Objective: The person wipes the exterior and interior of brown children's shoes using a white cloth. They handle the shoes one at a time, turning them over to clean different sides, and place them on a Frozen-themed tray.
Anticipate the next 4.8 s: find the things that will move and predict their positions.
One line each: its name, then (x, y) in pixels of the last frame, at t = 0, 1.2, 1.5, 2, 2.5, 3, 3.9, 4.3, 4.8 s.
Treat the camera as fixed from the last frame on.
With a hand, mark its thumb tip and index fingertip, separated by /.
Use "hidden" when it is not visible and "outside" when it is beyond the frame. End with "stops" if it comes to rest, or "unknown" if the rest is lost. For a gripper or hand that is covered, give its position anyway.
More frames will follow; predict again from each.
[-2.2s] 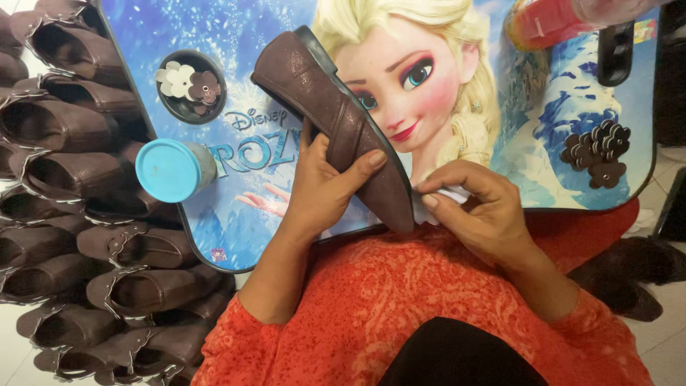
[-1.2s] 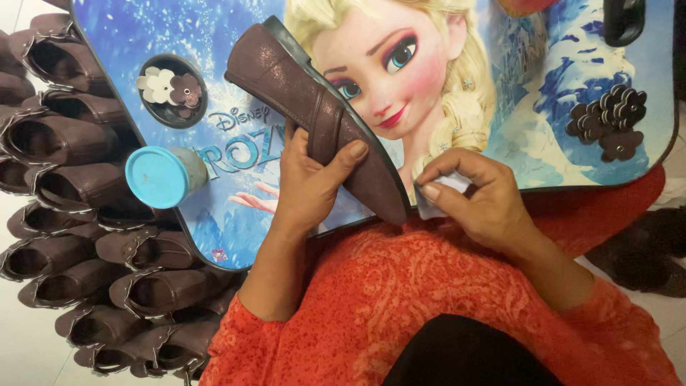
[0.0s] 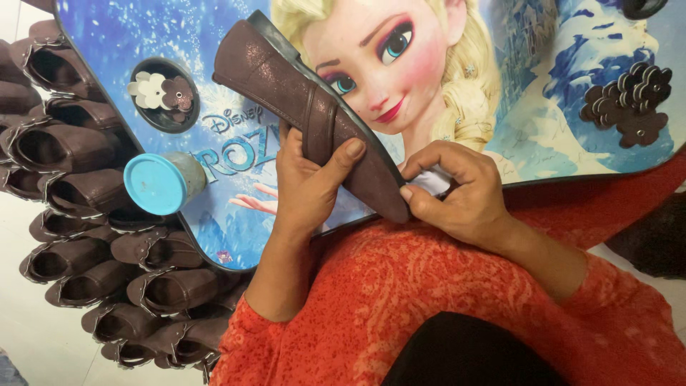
brown strap shoe: (313, 114) (311, 115) (310, 117) (292, 118) (272, 59) (297, 64) (327, 61) (378, 93) (350, 105)
small white cloth: (431, 183) (441, 216) (434, 210) (434, 169) (427, 91) (412, 70) (460, 76) (525, 122) (485, 101)
left hand: (358, 142)/(342, 123) (353, 142)/(336, 119) (349, 143)/(335, 123) (234, 107)/(249, 78) (188, 34)/(237, 27) (243, 37)/(269, 16) (412, 153)/(403, 89) (367, 104)/(380, 54) (407, 153)/(389, 71)
right hand: (408, 189)/(412, 174) (425, 222)/(425, 210) (409, 225)/(418, 208) (445, 176)/(451, 142) (449, 110)/(463, 89) (381, 76)/(391, 59) (469, 77)/(476, 66) (507, 139)/(516, 115) (457, 101)/(479, 86)

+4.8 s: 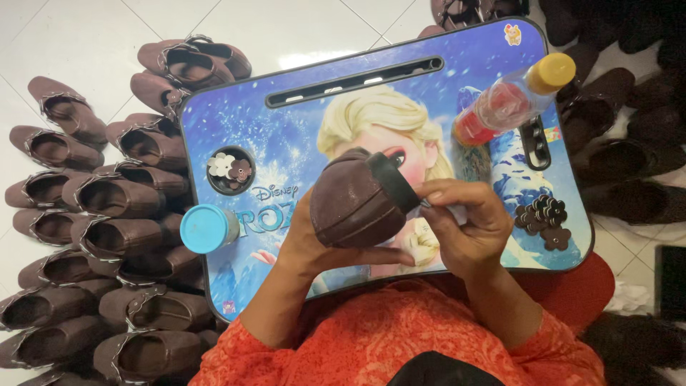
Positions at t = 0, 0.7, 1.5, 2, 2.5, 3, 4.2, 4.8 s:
brown strap shoe: (359, 199) (441, 207) (358, 188) (337, 197) (327, 198) (323, 200) (332, 147) (310, 68)
small white cloth: (445, 210) (525, 257) (425, 256) (396, 275) (364, 257) (373, 201) (436, 238) (449, 242)
left hand: (394, 238)/(386, 183) (454, 287)/(434, 215) (393, 248)/(374, 222) (344, 279)/(332, 262) (318, 280)/(310, 270) (304, 271)/(298, 271) (342, 229)/(322, 234) (335, 136)/(320, 138)
right hand: (428, 209)/(440, 200) (506, 232)/(522, 226) (404, 254)/(419, 258) (376, 277)/(379, 266) (342, 255)/(344, 247) (355, 195)/(356, 190) (433, 214)/(434, 207) (427, 241)/(434, 229)

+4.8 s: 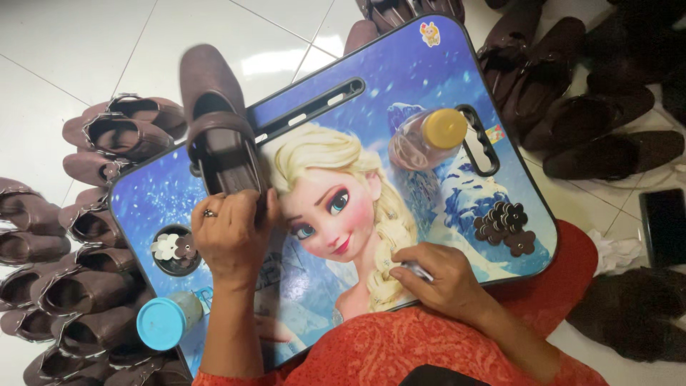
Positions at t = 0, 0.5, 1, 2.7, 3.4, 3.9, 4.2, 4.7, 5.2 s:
brown strap shoe: (222, 134) (234, 167) stops
brown strap shoe: (361, 36) (361, 36) (361, 36) (314, 116) (321, 139) stops
small white cloth: (418, 271) (452, 265) (464, 258) (450, 256) (450, 259) (477, 223) (424, 230) (412, 253) (422, 261)
left hand: (273, 192)/(257, 201) (273, 61)/(237, 72) outside (299, 46)/(286, 46) (307, 180)/(271, 141) (271, 244)/(246, 233) (331, 271)/(307, 245) (396, 267)/(395, 249) (404, 274)/(403, 256)
right hand: (396, 274)/(400, 260) (434, 265)/(430, 258) (443, 250)/(440, 242) (435, 251)/(432, 246) (454, 242)/(442, 233) (496, 211)/(511, 187) (439, 246)/(445, 233) (427, 262)/(431, 253) (411, 278)/(415, 243)

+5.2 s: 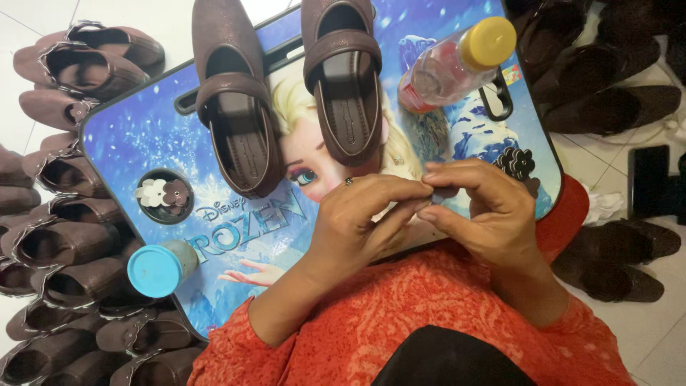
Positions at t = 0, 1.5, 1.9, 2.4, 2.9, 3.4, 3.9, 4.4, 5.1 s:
brown strap shoe: (343, 64) (341, 52) (340, 56) (330, 69) (326, 142) (332, 156) stops
small white cloth: (437, 195) (518, 65) (583, 77) (642, 87) (530, 72) (431, 134) (381, 151) (344, 163) (316, 212)
plastic bottle with yellow cap and red label: (452, 68) (464, 68) (597, 84) (563, 72) (539, 40) stops
left hand: (419, 208)/(421, 188) (353, 151)/(306, 110) (384, 162)/(309, 103) (350, 154)/(297, 101) (270, 215)/(306, 186) (267, 221)/(311, 192) (268, 222)/(307, 186) (268, 221)/(310, 184) (276, 221)/(304, 186)
right hand: (423, 214)/(431, 177) (476, 55)/(506, 12) outside/(665, 52) (664, 75)/(666, 54) (561, 59)/(561, 24) (448, 117)/(447, 100) (381, 145)/(367, 132) (360, 169)/(349, 158) (331, 233)/(319, 210)

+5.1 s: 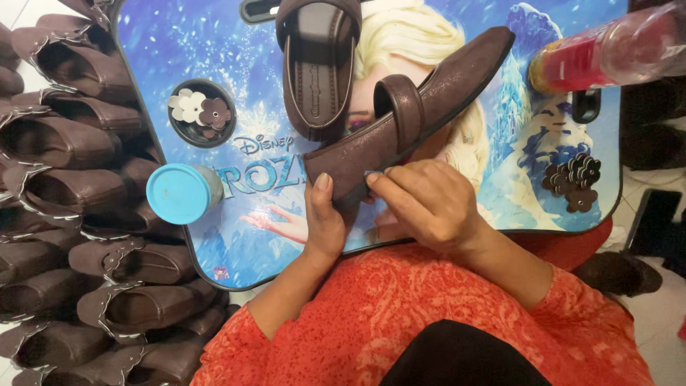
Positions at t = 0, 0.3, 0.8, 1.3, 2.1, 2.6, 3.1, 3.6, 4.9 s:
brown strap shoe: (405, 116) (402, 113) (424, 148) (422, 158) (424, 150) (429, 153) (427, 160) (429, 207) (398, 169)
small white cloth: (372, 176) (390, 154) (475, 157) (459, 175) hidden hidden (428, 189) (499, 160) outside
plastic bottle with yellow cap and red label: (611, 54) (611, 54) (611, 54) (611, 54) (611, 54) (611, 54) (611, 54) (611, 54) (576, 47)
left hand: (320, 176)/(350, 146) (317, 170)/(361, 157) (322, 201)/(339, 140) (366, 199)/(336, 147) (382, 211)/(348, 156) (376, 214)/(350, 160) (386, 245)/(354, 172) (374, 236)/(380, 235) (331, 196)/(347, 181)
right hand: (380, 202)/(379, 174) (409, 161)/(402, 150) (491, 152)/(488, 143) (466, 180)/(469, 172) (418, 187)/(411, 155) (378, 225)/(360, 210) (454, 206)/(447, 189) (508, 168)/(509, 164) outside

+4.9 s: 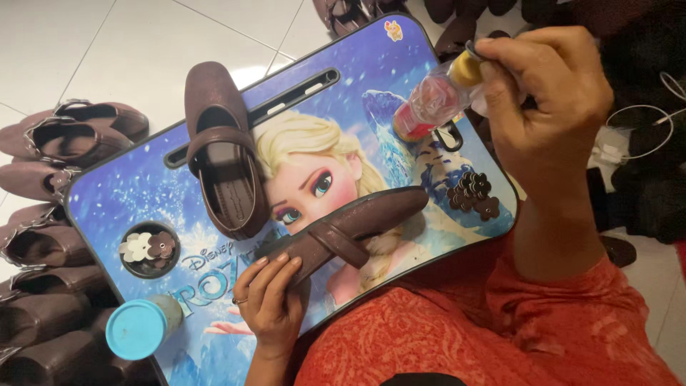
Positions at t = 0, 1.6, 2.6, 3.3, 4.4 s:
brown strap shoe: (338, 234) (320, 263) (329, 270) stops
small white cloth: (480, 80) hidden (378, 223) (394, 239) (398, 234)
plastic bottle with yellow cap and red label: (437, 100) (403, 125) (408, 131) stops
left hand: (289, 278)/(295, 260) (254, 285)/(246, 262) (279, 273)/(262, 259) stops
right hand: (499, 65)/(490, 55) (449, 117)/(457, 131) (397, 227)/(383, 214) (416, 255)/(389, 239) (380, 242)/(380, 235)

